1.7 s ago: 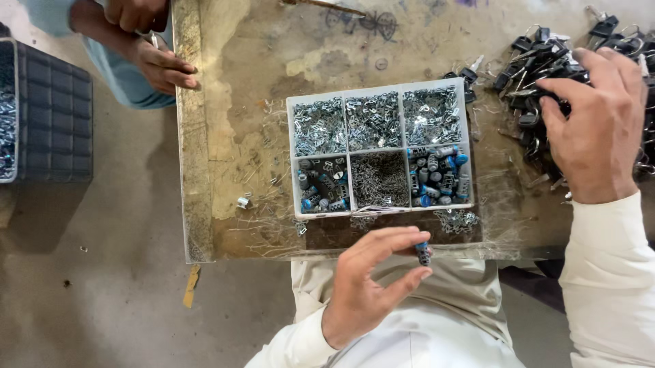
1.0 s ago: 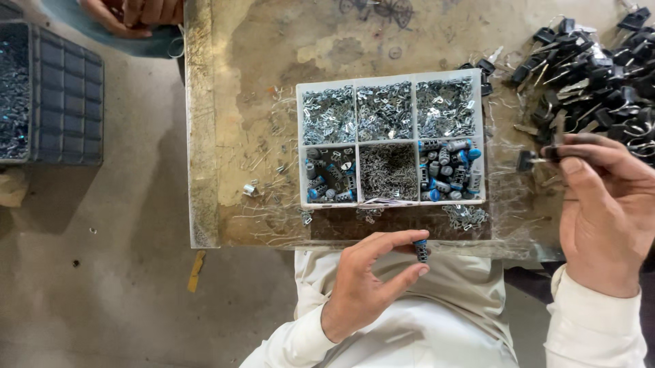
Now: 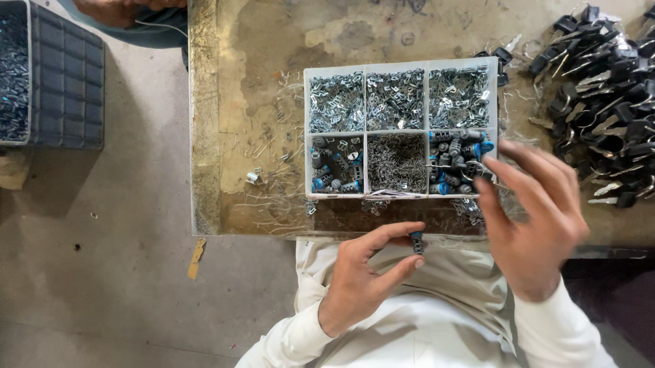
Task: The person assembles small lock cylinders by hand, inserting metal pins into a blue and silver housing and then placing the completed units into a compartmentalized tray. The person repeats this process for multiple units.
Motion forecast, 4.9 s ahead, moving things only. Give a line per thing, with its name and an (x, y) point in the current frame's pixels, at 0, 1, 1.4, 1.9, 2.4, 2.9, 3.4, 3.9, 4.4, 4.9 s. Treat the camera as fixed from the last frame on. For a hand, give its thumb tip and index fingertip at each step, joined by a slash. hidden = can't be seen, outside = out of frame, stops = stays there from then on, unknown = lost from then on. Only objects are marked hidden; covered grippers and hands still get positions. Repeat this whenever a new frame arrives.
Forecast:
blue and silver lock cylinder: (418, 243) (407, 257) (405, 252) (410, 246) (419, 250) (407, 251) (371, 241) (399, 245) (408, 250) (407, 251)
left hand: (419, 263)/(417, 227) (410, 275)/(407, 242) (408, 271)/(407, 238) (414, 265)/(411, 230) (419, 271)/(420, 231) (406, 273)/(407, 233) (375, 260)/(371, 225) (402, 264)/(399, 227) (407, 270)/(408, 232) (409, 270)/(407, 235)
right hand: (480, 180)/(488, 162) (450, 228)/(455, 208) (439, 245)/(437, 226) (430, 257)/(434, 243) (428, 255)/(431, 242) (420, 248)/(424, 234) (401, 239)/(399, 219) (416, 252)/(419, 238) (418, 255)/(421, 242) (448, 234)/(452, 216)

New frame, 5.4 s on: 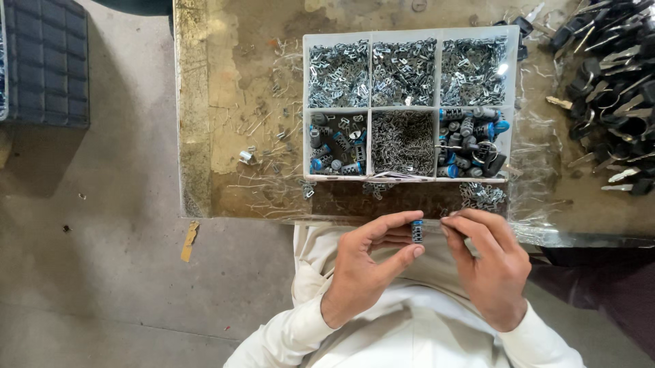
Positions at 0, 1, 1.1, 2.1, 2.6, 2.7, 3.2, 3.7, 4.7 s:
blue and silver lock cylinder: (417, 231) (423, 229) (424, 229) (342, 219) (324, 215) (323, 216) (335, 218) (401, 226) (419, 235)
left hand: (420, 250)/(419, 214) (425, 249)/(424, 211) (425, 249)/(424, 211) (347, 235)/(337, 203) (330, 230)/(320, 201) (329, 231)/(319, 202) (339, 233)/(329, 203) (404, 246)/(400, 209) (421, 256)/(418, 219)
right hand: (446, 226)/(451, 214) (440, 235)/(444, 220) (442, 237)/(449, 224) (367, 226)/(356, 197) (353, 205)/(343, 182) (352, 209)/(341, 185) (364, 229)/(360, 214) (418, 239)/(416, 223) (459, 225)/(462, 203)

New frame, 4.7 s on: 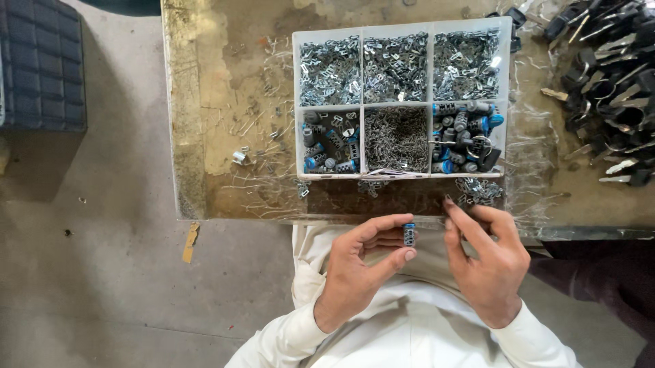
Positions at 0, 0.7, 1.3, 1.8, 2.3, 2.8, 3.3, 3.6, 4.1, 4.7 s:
blue and silver lock cylinder: (409, 234) (410, 232) (408, 234) (371, 227) (308, 220) (365, 227) (384, 232) (387, 231) (395, 243) (391, 240)
black-headed keys on a ring: (483, 153) (483, 153) (483, 153) (483, 153) (483, 153) (483, 153) (483, 153) (483, 153) (483, 153) (461, 234)
left hand: (412, 255)/(408, 218) (412, 252)/(408, 215) (409, 254)/(407, 215) (374, 248)/(368, 212) (315, 236)/(303, 206) (371, 249)/(363, 211) (387, 252)/(382, 213) (390, 253)/(386, 212) (395, 256)/(393, 232) (390, 254)/(389, 232)
right hand: (450, 222)/(452, 201) (424, 241)/(430, 224) (418, 245)/(420, 232) (397, 233)/(388, 209) (331, 219)/(325, 196) (387, 236)/(388, 221) (398, 247)/(399, 231) (407, 243)/(402, 226) (410, 245)/(410, 217) (467, 223)/(459, 214)

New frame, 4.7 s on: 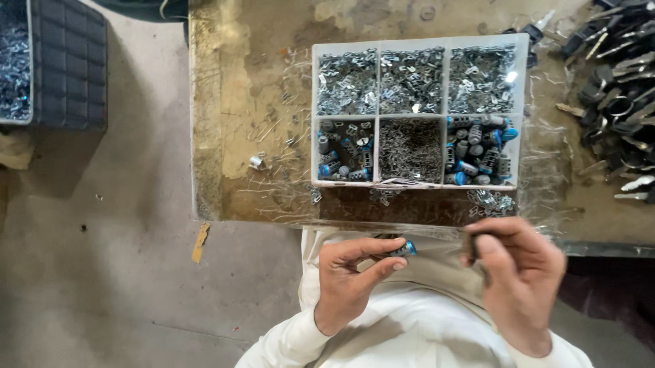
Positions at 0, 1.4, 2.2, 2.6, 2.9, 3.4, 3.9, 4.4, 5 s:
blue and silver lock cylinder: (402, 249) (396, 255) (418, 250) hidden hidden hidden hidden hidden hidden
black-headed keys on a ring: (474, 247) (425, 269) (452, 251) hidden hidden hidden hidden hidden hidden
blue and silver lock cylinder: hidden hidden hidden hidden hidden hidden hidden (420, 205) (415, 141)
left hand: (401, 264)/(401, 242) (392, 267)/(384, 231) (412, 266)/(409, 243) (355, 164)/(341, 135) (357, 161)/(344, 145) (357, 157)/(346, 132) (358, 148)/(345, 134) (410, 226)/(411, 185) (419, 159)/(414, 120)
right hand: (480, 238)/(473, 228) (399, 278)/(396, 261) (432, 250)/(427, 232) (449, 210)/(448, 183) (452, 215)/(449, 190) (423, 215)/(416, 196) (421, 222)/(413, 204) (433, 210)/(432, 185) (424, 167)/(424, 141)

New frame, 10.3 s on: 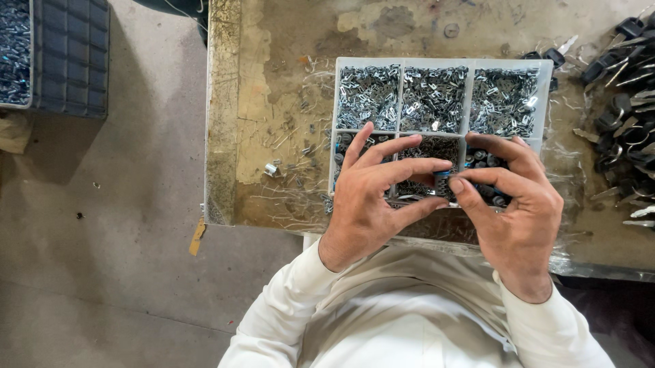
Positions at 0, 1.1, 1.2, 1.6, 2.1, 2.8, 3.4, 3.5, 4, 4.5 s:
blue and silver lock cylinder: (442, 183) (444, 185) (444, 186) (443, 185) (444, 185) (431, 178) (445, 289) (444, 282) (457, 284) (436, 262)
black-headed keys on a ring: hidden hidden hidden hidden hidden hidden hidden outside (508, 202) (510, 201)
left hand: (442, 204)/(446, 161) (442, 208)/(447, 166) (443, 208)/(447, 166) (446, 209)/(445, 166) (445, 208)/(446, 167) (431, 196)/(434, 155) (445, 312)/(444, 271) (444, 302)/(444, 263) (456, 306)/(457, 266) (438, 285)/(435, 242)
right hand: (453, 181)/(458, 172) (452, 182)/(462, 179) (452, 179)/(463, 179) (449, 177)/(461, 181) (449, 180)/(461, 185) (476, 174)/(477, 166) (623, 99)/(643, 71) outside (506, 209)/(513, 193) (519, 251)/(527, 236)

